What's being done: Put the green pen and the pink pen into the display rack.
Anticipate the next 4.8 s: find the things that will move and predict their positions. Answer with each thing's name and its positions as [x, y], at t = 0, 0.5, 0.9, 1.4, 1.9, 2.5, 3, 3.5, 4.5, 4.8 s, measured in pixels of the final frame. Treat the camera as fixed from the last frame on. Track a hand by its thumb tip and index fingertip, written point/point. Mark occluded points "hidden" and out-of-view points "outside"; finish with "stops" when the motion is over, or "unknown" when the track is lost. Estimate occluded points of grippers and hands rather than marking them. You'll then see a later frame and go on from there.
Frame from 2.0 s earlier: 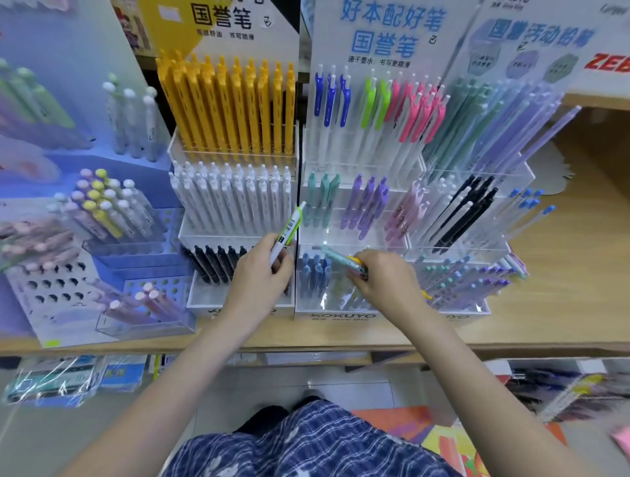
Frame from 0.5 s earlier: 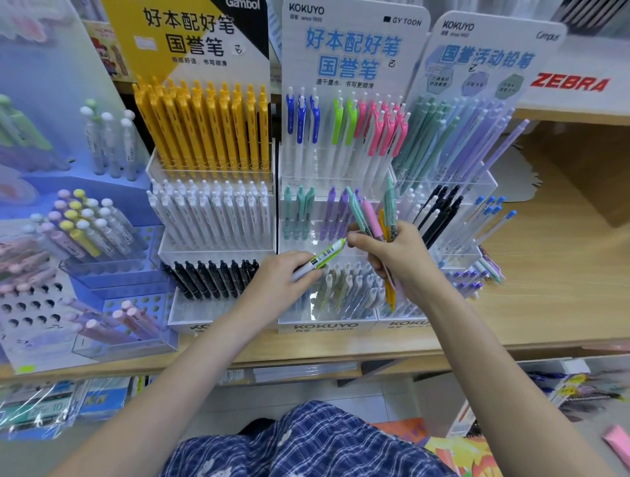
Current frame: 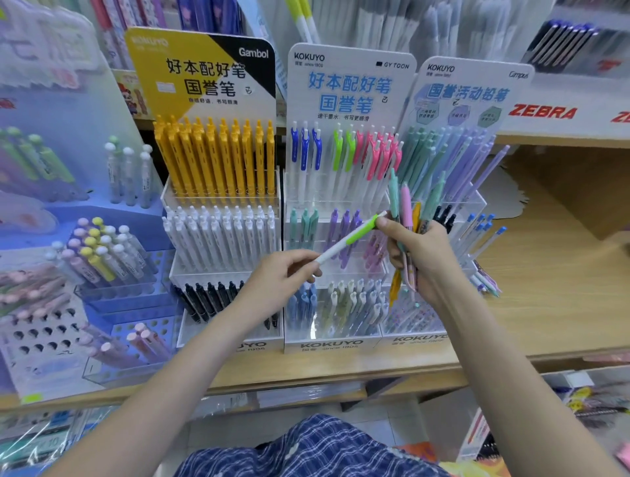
white pen with lime green clip: [348, 240] [359, 155] [353, 164] [354, 161] hidden hidden hidden hidden hidden hidden
teal pen: [395, 202] hidden hidden hidden [352, 182] [315, 216] [321, 228] [310, 238] hidden hidden
pink pen: [408, 226] [384, 116] [379, 136] [373, 162] [367, 188] [353, 178] [345, 197] [341, 209] [334, 235] [391, 210]
teal pen: [430, 208] [379, 102] [349, 127] [366, 103] [368, 154] [356, 154] [345, 185] [315, 205] [371, 214] [473, 202]
yellow pen: [405, 254] [381, 179] [364, 125] [380, 104] [376, 214] [364, 178] hidden hidden [384, 264] [442, 242]
left hand: [321, 263]/[334, 257] [311, 212]/[305, 183] [319, 212]/[308, 186] [316, 211]/[307, 183] [333, 151]/[338, 146] [316, 203]/[315, 190] [282, 218]/[286, 192] [283, 216]/[287, 190] [296, 198]/[299, 193] [349, 228]/[350, 218]
right hand: [375, 221]/[380, 228] [371, 123]/[383, 132] [356, 134]/[362, 136] [359, 125]/[370, 126] [335, 171]/[337, 195] [327, 188]/[334, 193] [326, 200]/[333, 205] [314, 219]/[326, 224] [342, 232]/[341, 253] [435, 191]/[422, 198]

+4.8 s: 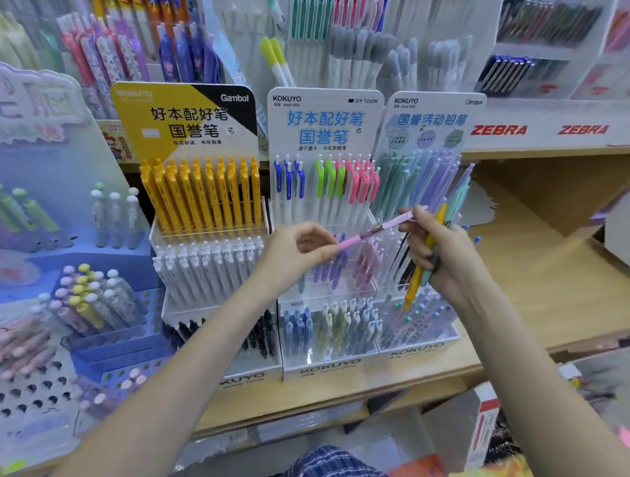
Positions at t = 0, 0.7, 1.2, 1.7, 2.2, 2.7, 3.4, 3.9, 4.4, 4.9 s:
pink pen: [374, 231] [365, 265] [367, 260] [364, 261] hidden hidden hidden hidden hidden hidden
teal pen: [448, 218] [373, 245] [349, 221] [351, 221] [359, 234] [279, 266] [315, 257] [291, 271] [284, 269] [293, 265]
yellow pen: [424, 258] [386, 237] [366, 225] [367, 228] [378, 245] [365, 248] [325, 254] [300, 270] [286, 256] [297, 239]
left hand: [337, 252]/[337, 243] [312, 295]/[321, 285] [313, 293]/[319, 284] [311, 294]/[320, 283] [332, 266]/[333, 254] [265, 250]/[265, 247] [271, 302]/[281, 287] [265, 302]/[280, 290] stops
right hand: [413, 210]/[401, 218] [366, 250]/[368, 250] [352, 238]/[372, 236] [354, 237]/[372, 239] [350, 250]/[386, 259] [336, 260]/[339, 262] [305, 262]/[319, 257] [284, 274]/[291, 263] [269, 256]/[277, 256] [290, 242]/[292, 239]

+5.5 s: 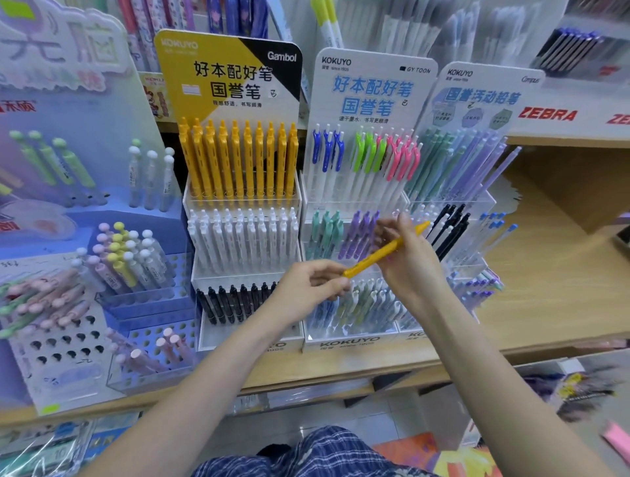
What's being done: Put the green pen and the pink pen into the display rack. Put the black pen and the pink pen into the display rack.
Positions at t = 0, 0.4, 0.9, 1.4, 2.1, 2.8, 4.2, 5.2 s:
yellow pen: [386, 250] [352, 258] [300, 151] [294, 165] [313, 167] hidden hidden hidden
black pen: hidden hidden hidden hidden hidden [452, 235] [452, 235] [497, 245]
left hand: [346, 281]/[353, 271] [329, 225]/[335, 218] [246, 218]/[243, 192] [246, 218]/[244, 194] [425, 248]/[433, 239] [493, 286]/[482, 278] [484, 295]/[460, 277] [480, 281]/[464, 268]
right hand: [398, 215]/[377, 227] [341, 258]/[352, 254] [302, 139]/[304, 149] [288, 162]/[301, 170] [520, 257]/[513, 254] [460, 231]/[449, 220] [483, 252]/[468, 243] [498, 250]/[497, 259]

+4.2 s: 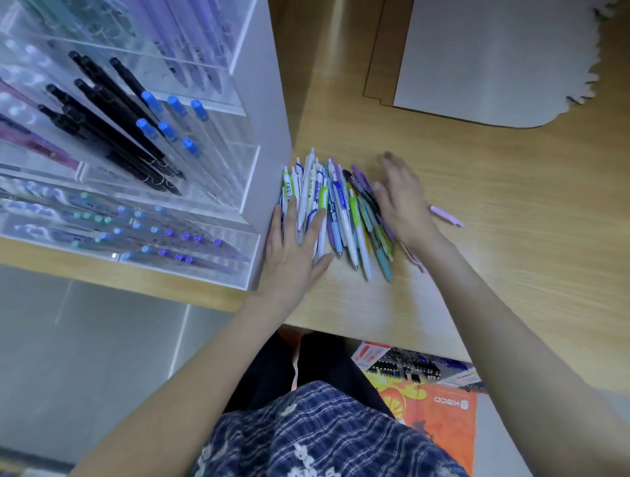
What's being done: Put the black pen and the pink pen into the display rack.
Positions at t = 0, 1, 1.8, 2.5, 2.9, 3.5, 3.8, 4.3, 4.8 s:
black pen: [362, 194] [415, 179] [428, 162] hidden hidden hidden hidden hidden outside
white pen with blue clip: hidden [345, 194] [355, 219] outside outside outside outside outside outside
white pen with blue clip: hidden [323, 192] [297, 297] outside outside outside outside outside outside
pink pen: hidden [420, 217] [423, 221] outside hidden hidden hidden hidden outside
pink pen: hidden [407, 239] [406, 237] outside hidden hidden hidden hidden hidden
left hand: [327, 251]/[315, 214] [336, 229]/[324, 202] [343, 254]/[343, 250] outside outside outside outside outside outside
right hand: [371, 185]/[377, 163] [408, 189]/[407, 202] [379, 183]/[383, 187] outside unknown

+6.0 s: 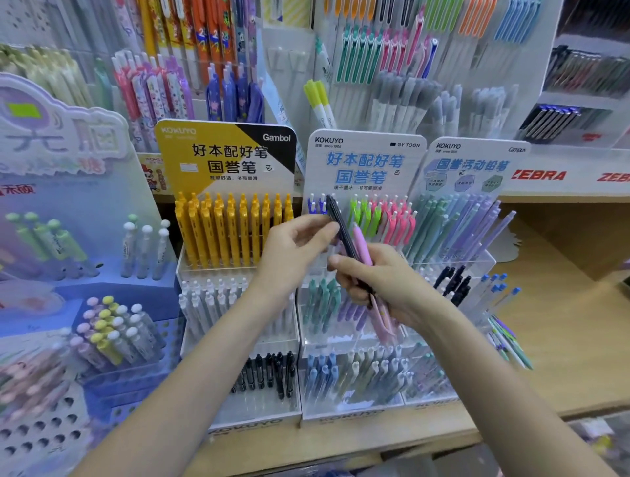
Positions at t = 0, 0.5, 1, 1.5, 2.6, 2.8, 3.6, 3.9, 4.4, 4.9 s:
black pen: [348, 244] [296, 271] [265, 358] [258, 379] [265, 381] [276, 380] [273, 382] [273, 385] hidden hidden
pink pen: [372, 278] [376, 280] [301, 316] [287, 374] [275, 366] [298, 345] [292, 363] [280, 355] [290, 346] [315, 319]
pink pen: [376, 310] [368, 283] [298, 328] [283, 383] [275, 374] [294, 353] [290, 371] [279, 363] [292, 357] [409, 355]
left hand: [334, 226]/[338, 216] [287, 242]/[292, 236] [246, 364]/[246, 337] [224, 369]/[230, 357] [227, 371]/[232, 353] [236, 371]/[235, 355] [269, 372]/[269, 359] [269, 371]/[270, 358] [281, 350]/[283, 341] [264, 302]/[266, 295]
right hand: [329, 257]/[334, 270] [331, 254]/[329, 256] [275, 341]/[297, 340] [271, 385]/[287, 388] [260, 367]/[278, 368] [280, 352]/[288, 358] [281, 366]/[292, 367] [273, 366]/[282, 358] [270, 378]/[288, 364] [370, 339]/[366, 330]

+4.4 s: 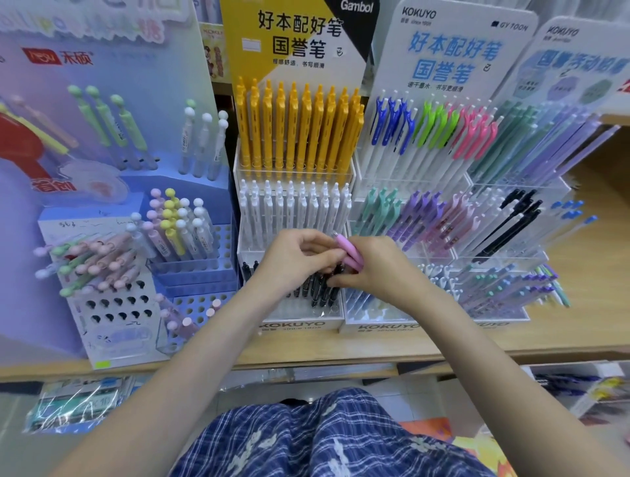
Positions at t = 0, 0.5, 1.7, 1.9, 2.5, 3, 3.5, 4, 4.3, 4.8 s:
pink pen: [349, 251] [380, 224] [467, 228] [459, 227] [458, 229] hidden hidden hidden hidden hidden
pink pen: [348, 262] [479, 264] [497, 215] [490, 211] [480, 214] [477, 235] [484, 225] [519, 196] [553, 197] [554, 208]
pink pen: hidden [470, 271] [488, 220] [482, 216] [476, 220] [468, 240] [480, 237] [601, 214] outside outside
left hand: [342, 252]/[344, 245] [328, 203]/[330, 196] [404, 254]/[406, 248] [403, 254]/[406, 249] [400, 252]/[408, 247] [478, 225]/[483, 221] [470, 218]/[480, 206] [448, 227]/[459, 215] [458, 237]/[461, 223] [460, 213]/[461, 214]
right hand: [326, 279]/[345, 268] [439, 245]/[430, 240] [467, 214]/[469, 223] [460, 212]/[467, 220] [459, 224]/[468, 227] [445, 246]/[464, 248] [472, 245]/[479, 247] [577, 180]/[558, 186] [615, 161]/[615, 165] [608, 181]/[606, 186]

